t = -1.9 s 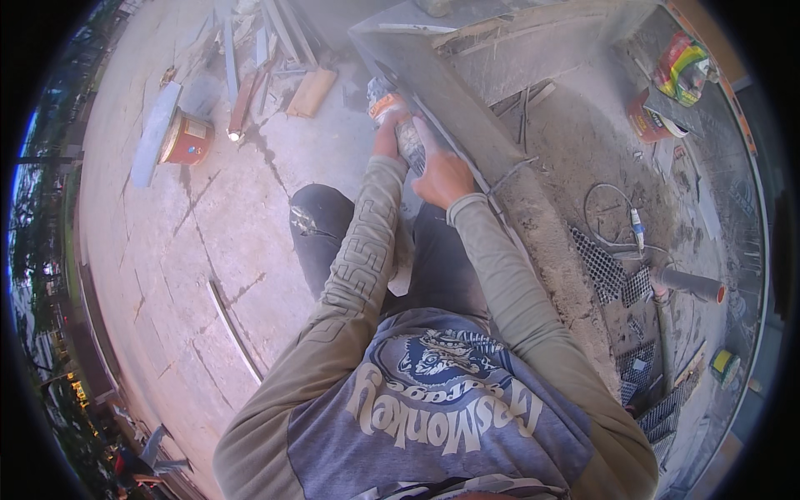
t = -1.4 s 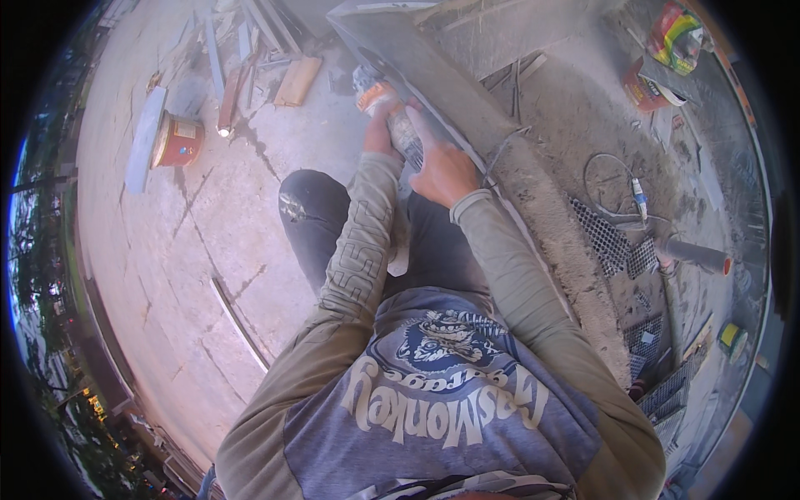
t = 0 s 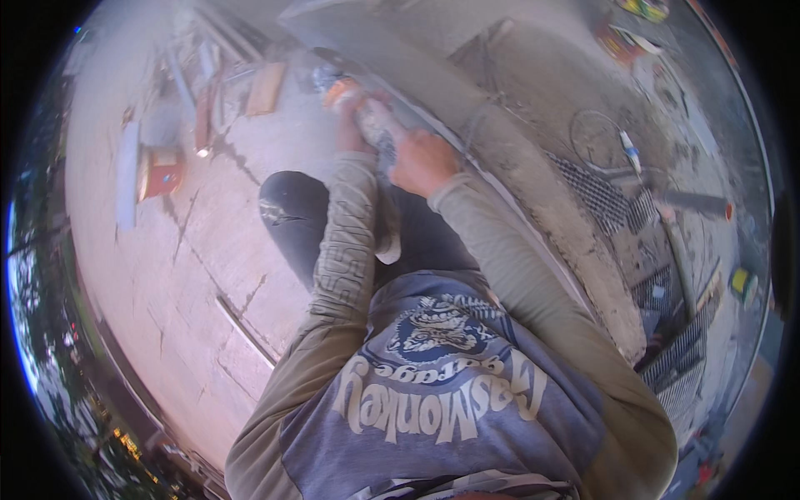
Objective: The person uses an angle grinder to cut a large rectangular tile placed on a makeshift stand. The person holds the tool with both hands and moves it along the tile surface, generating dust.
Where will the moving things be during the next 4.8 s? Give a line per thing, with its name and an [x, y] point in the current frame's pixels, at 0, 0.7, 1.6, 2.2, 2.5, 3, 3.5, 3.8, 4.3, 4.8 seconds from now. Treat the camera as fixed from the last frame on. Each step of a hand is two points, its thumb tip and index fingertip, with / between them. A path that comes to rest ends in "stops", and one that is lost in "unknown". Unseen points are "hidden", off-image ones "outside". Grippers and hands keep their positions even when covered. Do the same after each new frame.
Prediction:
right hand: [399, 162]/[377, 105] [386, 150]/[369, 90] [399, 160]/[376, 99] [397, 157]/[376, 96] [403, 164]/[379, 101] [403, 156]/[379, 97] [405, 161]/[383, 101] [409, 167]/[386, 103] [405, 156]/[381, 97] [409, 165]/[387, 104]

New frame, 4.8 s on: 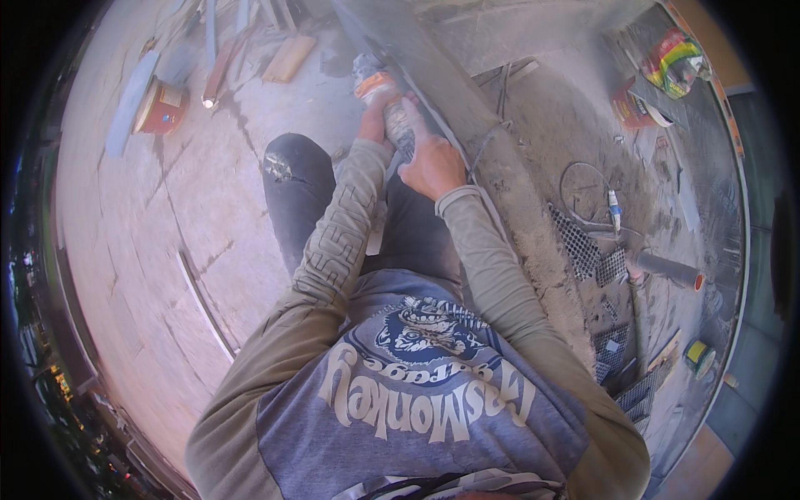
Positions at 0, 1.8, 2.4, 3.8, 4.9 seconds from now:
orange and grey angle grinder: [385, 101] [392, 119] [388, 104] [390, 117] [392, 117]
left hand: [387, 90]/[397, 88] [391, 106]/[406, 105] [389, 92]/[399, 93] [394, 105]/[403, 102] [396, 108]/[406, 103]
right hand: [413, 163]/[410, 102] [420, 183]/[413, 118] [415, 165]/[407, 103] [418, 181]/[413, 117] [419, 186]/[417, 118]

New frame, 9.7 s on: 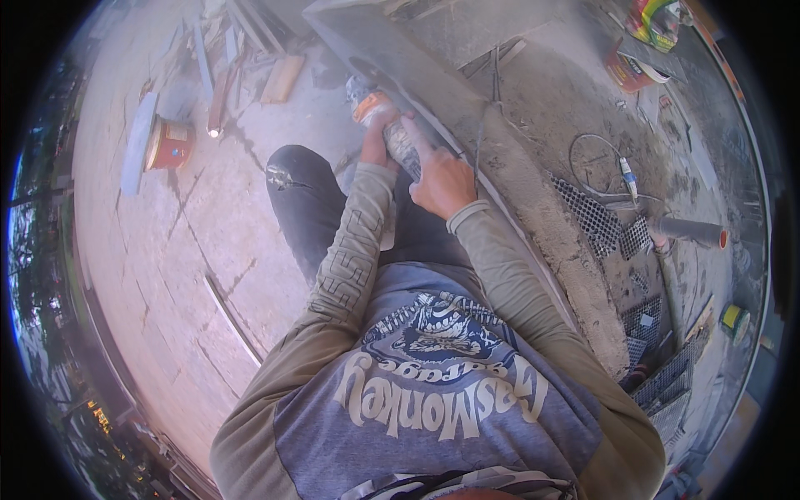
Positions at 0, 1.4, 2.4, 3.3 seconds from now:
orange and grey angle grinder: [382, 120] [372, 106] [369, 111] [387, 115]
grey power cord: [481, 129] [481, 129] [539, 191] [532, 198]
left hand: [386, 111]/[401, 109] [372, 94]/[383, 93] [362, 97]/[372, 93] [394, 103]/[404, 104]
right hand: [424, 182]/[411, 119] [410, 159]/[404, 100] [604, 200]/[603, 185] [429, 174]/[422, 113]

